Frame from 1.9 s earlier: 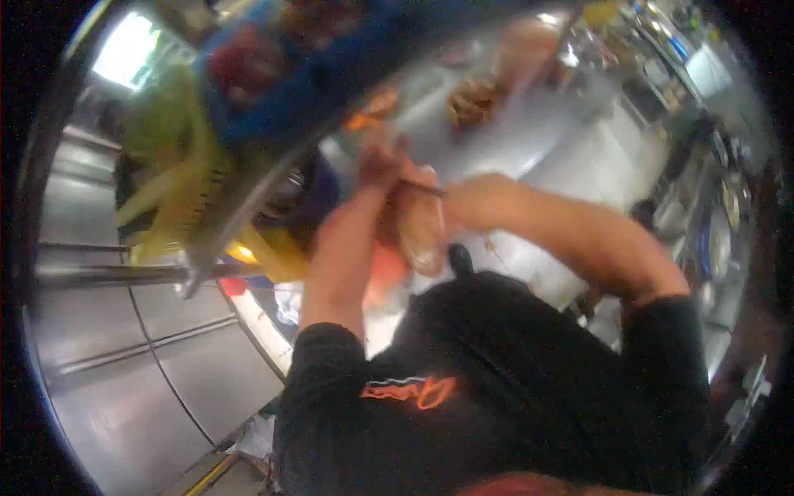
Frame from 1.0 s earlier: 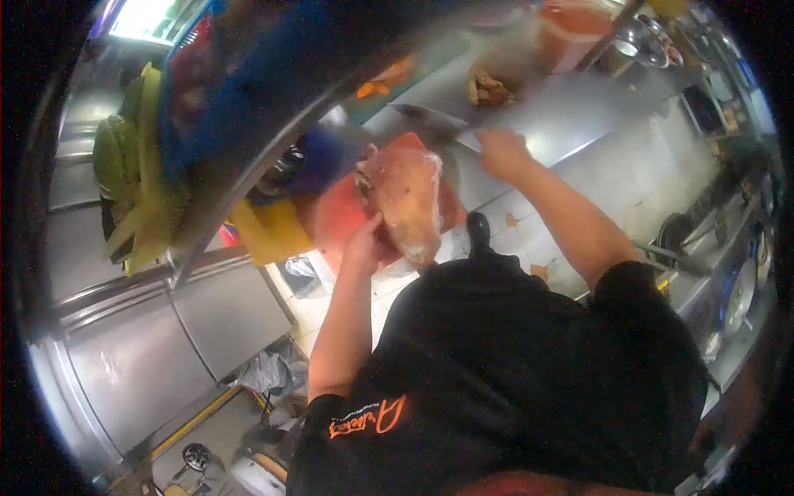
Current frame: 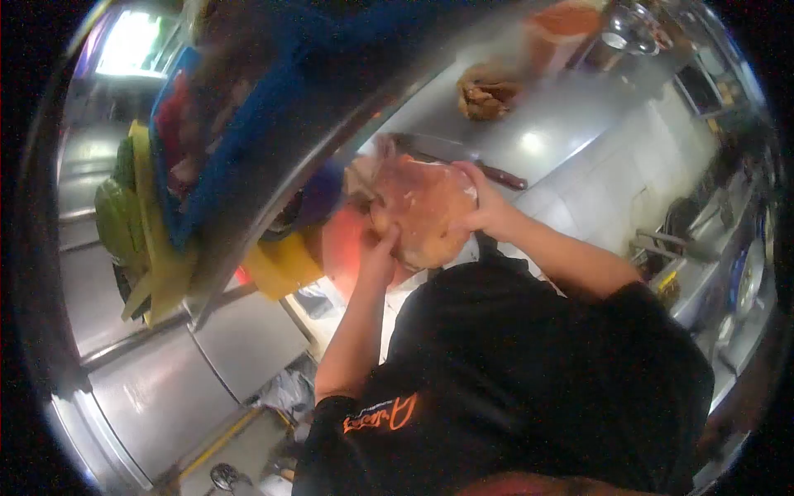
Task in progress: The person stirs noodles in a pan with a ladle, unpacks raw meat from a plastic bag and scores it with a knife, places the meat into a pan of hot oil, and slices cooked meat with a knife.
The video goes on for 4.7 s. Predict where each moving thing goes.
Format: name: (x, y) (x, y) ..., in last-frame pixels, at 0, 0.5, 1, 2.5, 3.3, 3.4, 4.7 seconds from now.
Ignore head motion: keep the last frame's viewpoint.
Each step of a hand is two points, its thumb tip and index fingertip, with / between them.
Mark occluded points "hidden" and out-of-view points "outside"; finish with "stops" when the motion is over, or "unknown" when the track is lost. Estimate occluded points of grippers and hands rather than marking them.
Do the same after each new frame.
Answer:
large piece of raw pork: (416, 207) (469, 311) (452, 470) outside (427, 495) outside (427, 488)
wooden-handled wire strainer: hidden hidden hidden outside outside outside (358, 491)
left hand: (397, 226)/(385, 207) (449, 254)/(481, 230) (476, 455)/(505, 446) outside outside outside (432, 492)/(434, 492)
right hand: (452, 222)/(454, 166) (436, 337)/(473, 286) (455, 486)/(474, 482) outside (353, 486)/(350, 492) (346, 492)/(345, 495) outside

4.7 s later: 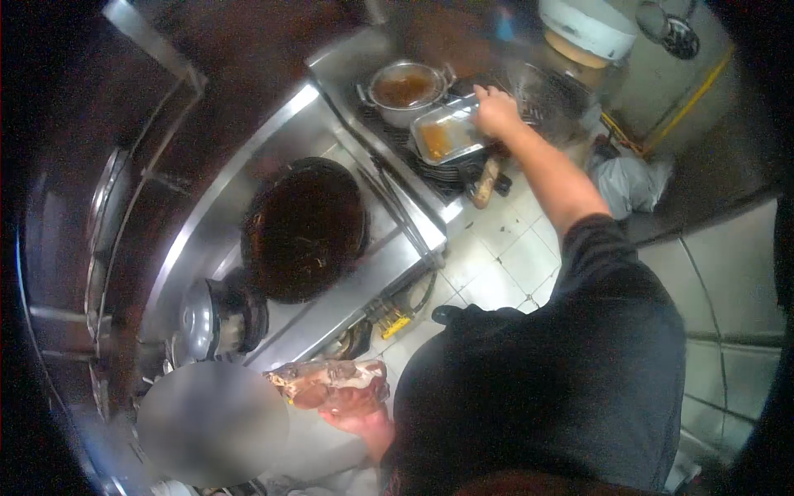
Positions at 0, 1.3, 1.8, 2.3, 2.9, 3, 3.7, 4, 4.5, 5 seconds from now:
large piece of raw pork: (333, 384) (343, 425) stops
metal mesh skimmer: hidden (284, 239) (299, 211) (282, 232) (281, 263) (293, 247) (309, 207) (304, 197) (402, 96) (361, 124)
left hand: (319, 417)/(322, 377) (339, 457)/(331, 426) (333, 456)/(330, 420) (335, 456)/(332, 421) (335, 456)/(330, 423) (336, 456)/(331, 423) (333, 453)/(329, 418) (331, 452)/(330, 417) (330, 452)/(333, 415) (334, 458)/(332, 422)
right hand: (477, 111)/(481, 91) (319, 246)/(339, 245) (364, 212)/(377, 201) (350, 226)/(365, 213) (328, 266)/(348, 270) (344, 250)/(364, 251) (372, 206)/(386, 195) (375, 198)/(393, 188) (444, 102)/(433, 116) (381, 138)/(380, 155)

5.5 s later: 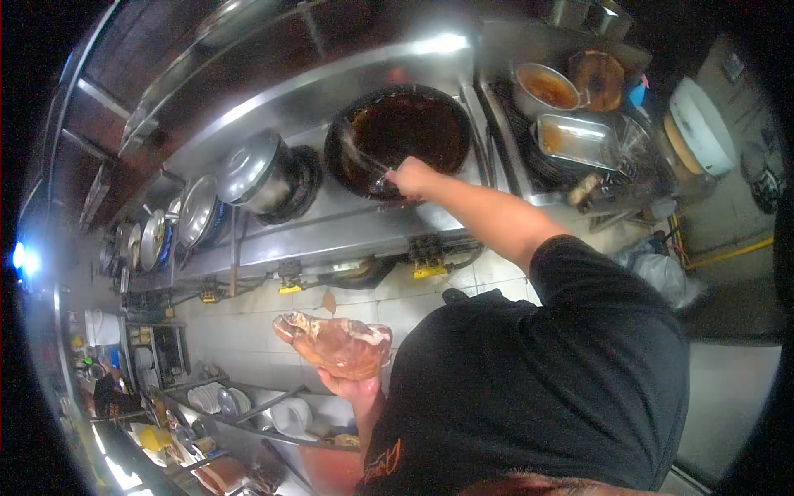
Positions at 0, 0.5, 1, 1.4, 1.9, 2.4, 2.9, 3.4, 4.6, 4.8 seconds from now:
metal mesh skimmer: (355, 151) (402, 114) (413, 122) (356, 164) (406, 145) (428, 123) (438, 103) (563, 88) (404, 136) (423, 127)
right hand: (388, 174)/(403, 185) (451, 146)/(465, 146) (477, 155)/(489, 153) (399, 186)/(408, 201) (471, 175)/(487, 178) (486, 158)/(495, 156) (505, 146)/(520, 146) (595, 117)/(581, 119) (465, 171)/(483, 174) (481, 161)/(496, 161)

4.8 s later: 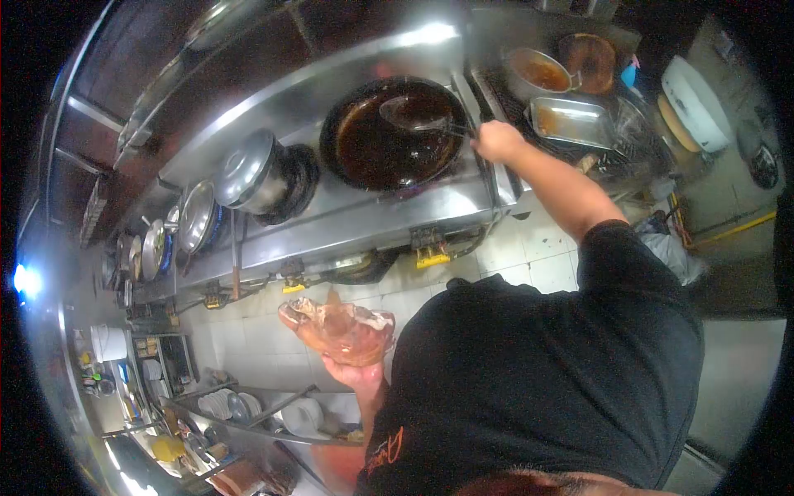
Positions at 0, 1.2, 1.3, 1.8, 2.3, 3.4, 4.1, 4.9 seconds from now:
large piece of raw pork: (340, 330) (340, 326) (339, 326) (353, 288) (374, 192) (386, 161) (387, 132) (387, 132)
metal mesh skimmer: (414, 117) (557, 70) (549, 70) (537, 66) stops
left hand: (320, 356)/(334, 320) (315, 350)/(332, 318) (315, 351)/(333, 317) (322, 317)/(340, 285) (342, 223)/(361, 200) (400, 366)/(383, 368) (403, 375)/(384, 374) (403, 385)/(392, 386)
right hand: (473, 145)/(489, 144) (561, 98)/(565, 108) (556, 106)/(564, 112) (450, 168)/(444, 153) (378, 163)/(388, 138) (413, 171)/(412, 162) (442, 179)/(447, 176) (455, 191)/(451, 184)

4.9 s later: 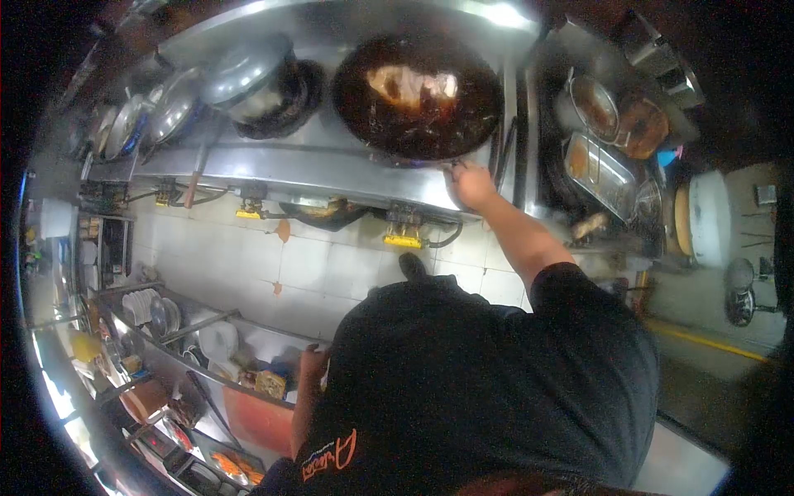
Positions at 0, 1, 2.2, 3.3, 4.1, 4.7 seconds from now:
large kitchen knife: (211, 404) (211, 404) (211, 404) (211, 404) (206, 402) (189, 350)
wooden-handled wire strainer: (604, 218) (604, 218) (641, 201) hidden hidden hidden
left hand: (330, 350)/(318, 345) (329, 340)/(330, 329) (428, 305)/(409, 293) (320, 353)/(309, 343) (183, 408)/(182, 418) (177, 405)/(175, 416)
right hand: (458, 182)/(457, 173) (634, 236)/(631, 240) (626, 261)/(647, 246) (342, 304)/(322, 281) (192, 390)/(186, 393) (169, 333)/(172, 331)

